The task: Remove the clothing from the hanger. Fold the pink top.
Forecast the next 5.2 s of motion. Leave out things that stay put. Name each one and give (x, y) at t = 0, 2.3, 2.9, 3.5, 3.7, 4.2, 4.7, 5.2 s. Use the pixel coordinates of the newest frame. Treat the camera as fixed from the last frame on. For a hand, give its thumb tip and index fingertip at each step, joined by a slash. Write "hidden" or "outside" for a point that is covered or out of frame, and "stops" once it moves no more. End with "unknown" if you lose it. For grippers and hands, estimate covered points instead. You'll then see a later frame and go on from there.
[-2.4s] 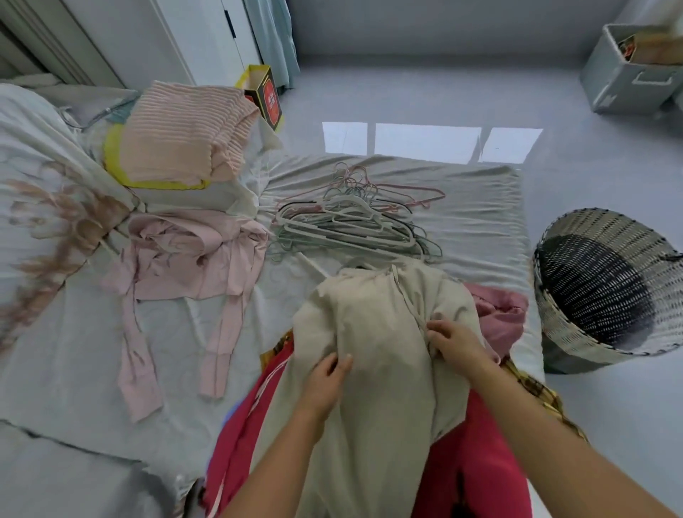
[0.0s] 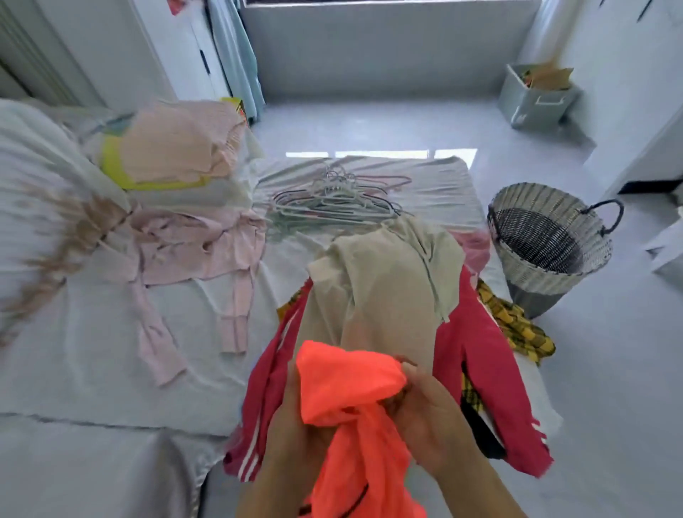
pink hooded top: (194, 251) (228, 287) (244, 275) (215, 202) (231, 183) (282, 182) (364, 161) (391, 244)
white hanger with dark grips: hidden (179, 238) (209, 204) (164, 85) (178, 71) (286, 70) (390, 26) (408, 108)
neon orange garment: (354, 427) (378, 260) stops
left hand: (321, 374)/(339, 382) (209, 271)/(212, 284) (212, 195)/(211, 204) (133, 80)/(142, 102) (151, 78)/(160, 115) (164, 106)/(169, 109) (266, 48)/(262, 36) (279, 193)/(284, 199)
right hand: (404, 394)/(385, 367) (239, 266)/(241, 265) (272, 255)/(270, 246) (176, 95)/(180, 105) (185, 65)/(189, 75) (293, 52)/(297, 64) outside (432, 87)/(443, 97)

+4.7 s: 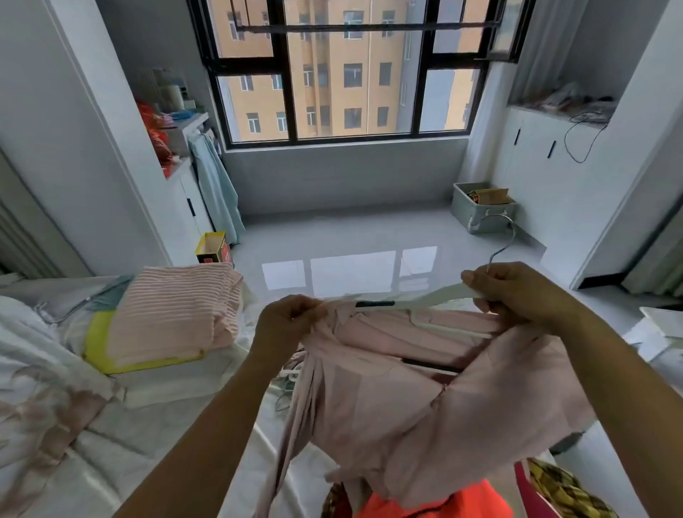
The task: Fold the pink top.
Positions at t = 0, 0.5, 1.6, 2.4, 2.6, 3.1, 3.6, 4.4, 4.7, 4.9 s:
pink hooded top: (427, 406) (441, 448) (422, 438) (433, 460) (442, 459) (431, 431) (425, 445) (431, 468) (427, 462) (429, 461)
white hanger with dark grips: (454, 310) (460, 348) (338, 374) (380, 333) stops
left hand: (320, 312)/(321, 310) (319, 418)/(325, 424) (286, 370)/(281, 388) (353, 405)/(354, 426) (372, 407)/(365, 430) (380, 387)/(373, 387) (404, 464)/(390, 454) outside (437, 498)/(448, 502) (439, 503)/(451, 502)
right hand: (459, 268)/(482, 296) (477, 323)/(495, 340) (413, 373)/(422, 376) (434, 380)/(440, 376) (475, 395)/(486, 393) (466, 374)/(462, 371) (462, 442)/(466, 439) (478, 476)/(485, 470) (423, 475)/(432, 480) (430, 474)/(436, 478)

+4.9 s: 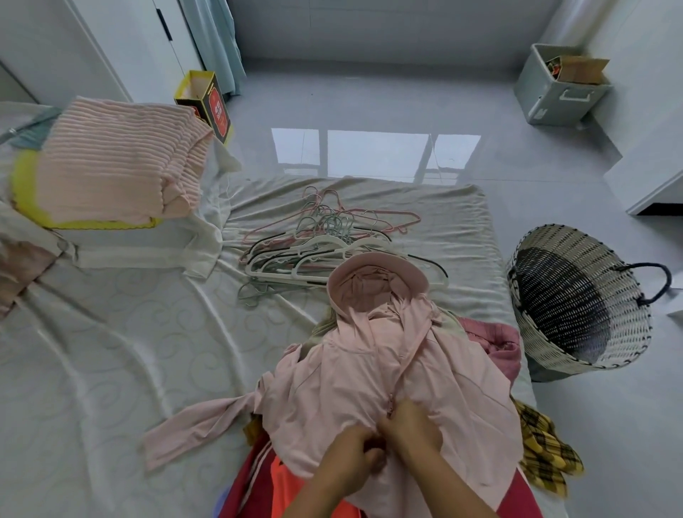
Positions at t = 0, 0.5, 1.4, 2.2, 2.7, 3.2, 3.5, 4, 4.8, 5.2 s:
pink hooded top: (390, 390) (387, 392) (372, 400) (388, 405) (383, 408) (383, 407) (373, 403) (141, 455) hidden hidden
left hand: (381, 457)/(395, 460) (390, 414)/(381, 422) (405, 421)/(398, 424) (309, 361)/(308, 359) (270, 399)/(259, 407) (287, 360)/(277, 379) (253, 353)/(250, 360) outside unknown
right hand: (383, 412)/(391, 414) (394, 366)/(395, 371) (386, 305)/(383, 310) (436, 338)/(437, 342) (447, 351)/(450, 343) (430, 344)/(442, 350) (423, 313)/(435, 313) (206, 254)/(218, 248) unknown

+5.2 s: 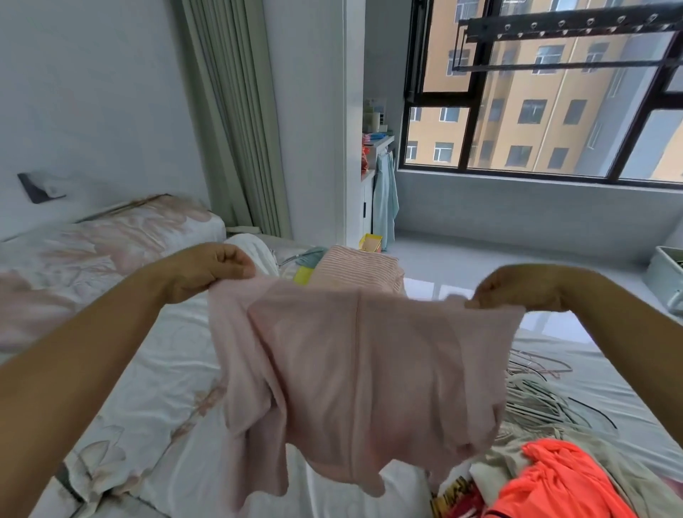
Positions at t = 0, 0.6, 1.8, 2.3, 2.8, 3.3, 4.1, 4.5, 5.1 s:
pink hooded top: (361, 379) (361, 394) (331, 390) (327, 428) (328, 426) (328, 429) (327, 424) (328, 432) (333, 434)
left hand: (254, 272)/(256, 267) (265, 300)/(260, 305) (262, 416)/(257, 416) (253, 467)/(249, 461) (291, 405)/(300, 393) (283, 438)/(285, 436) (297, 429)/(301, 422) (309, 452)/(308, 450) (310, 391)/(311, 377)
right hand: (464, 315)/(478, 318) (445, 315)/(447, 324) (371, 443)/(377, 448) (356, 493)/(368, 502) (367, 434)/(364, 411) (349, 466)/(352, 441) (337, 455)/(331, 436) (377, 430)/(380, 421) (394, 398)/(398, 388)

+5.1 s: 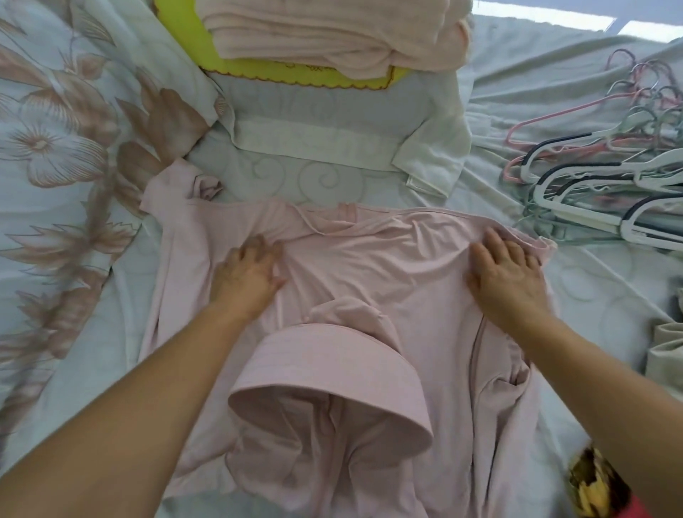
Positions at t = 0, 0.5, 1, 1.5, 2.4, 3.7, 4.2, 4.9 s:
pink hooded top: (347, 352) (338, 345) (334, 347) (336, 360) (347, 401) (297, 373) (304, 368) (314, 354)
left hand: (284, 272)/(279, 237) (247, 238)/(221, 212) (381, 373)/(376, 333) (405, 407)/(390, 384) (457, 423)/(429, 386) (23, 346)/(42, 309) (31, 338)/(14, 334) (366, 435)/(351, 447)
right hand: (470, 267)/(474, 239) (482, 255)/(497, 223) (534, 269)/(545, 276) (532, 338)/(536, 345) outside (473, 498)/(497, 505) (458, 505)/(477, 500) (501, 334)/(492, 345)

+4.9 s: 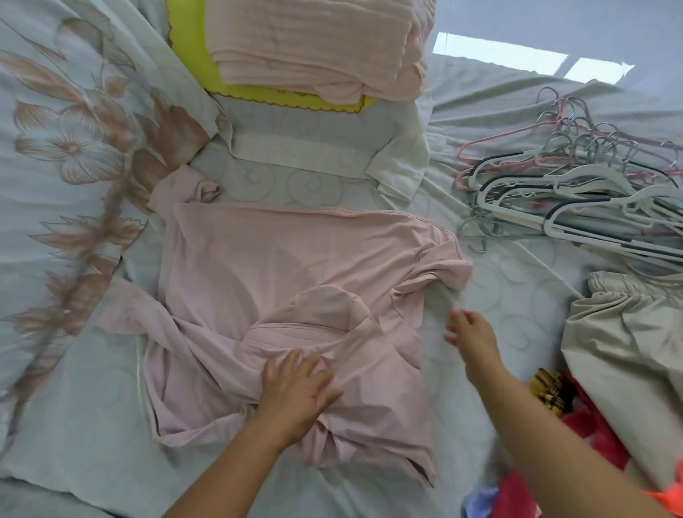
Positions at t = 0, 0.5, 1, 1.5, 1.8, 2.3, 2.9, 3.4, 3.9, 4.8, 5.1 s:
pink hooded top: (299, 326) (295, 329) (282, 321) (281, 324) (284, 319) (290, 317) (281, 327) (269, 334) (253, 334) (277, 327) (280, 332)
left hand: (341, 387)/(329, 402) (330, 379)/(314, 331) (305, 367)/(281, 382) (325, 305)/(314, 310) (339, 246)/(323, 246) (291, 233)/(290, 226) (144, 324)/(143, 335) outside outside (245, 386)/(225, 365) (242, 394)/(235, 383)
right hand: (450, 308)/(443, 317) (435, 228)/(440, 231) (360, 303)/(360, 298) (332, 374)/(334, 348) (330, 378)/(329, 347) (326, 384)/(319, 354) (329, 390)/(327, 363) (312, 382)/(329, 342) (297, 384)/(296, 351) (368, 303)/(367, 308) (354, 289)/(354, 297)

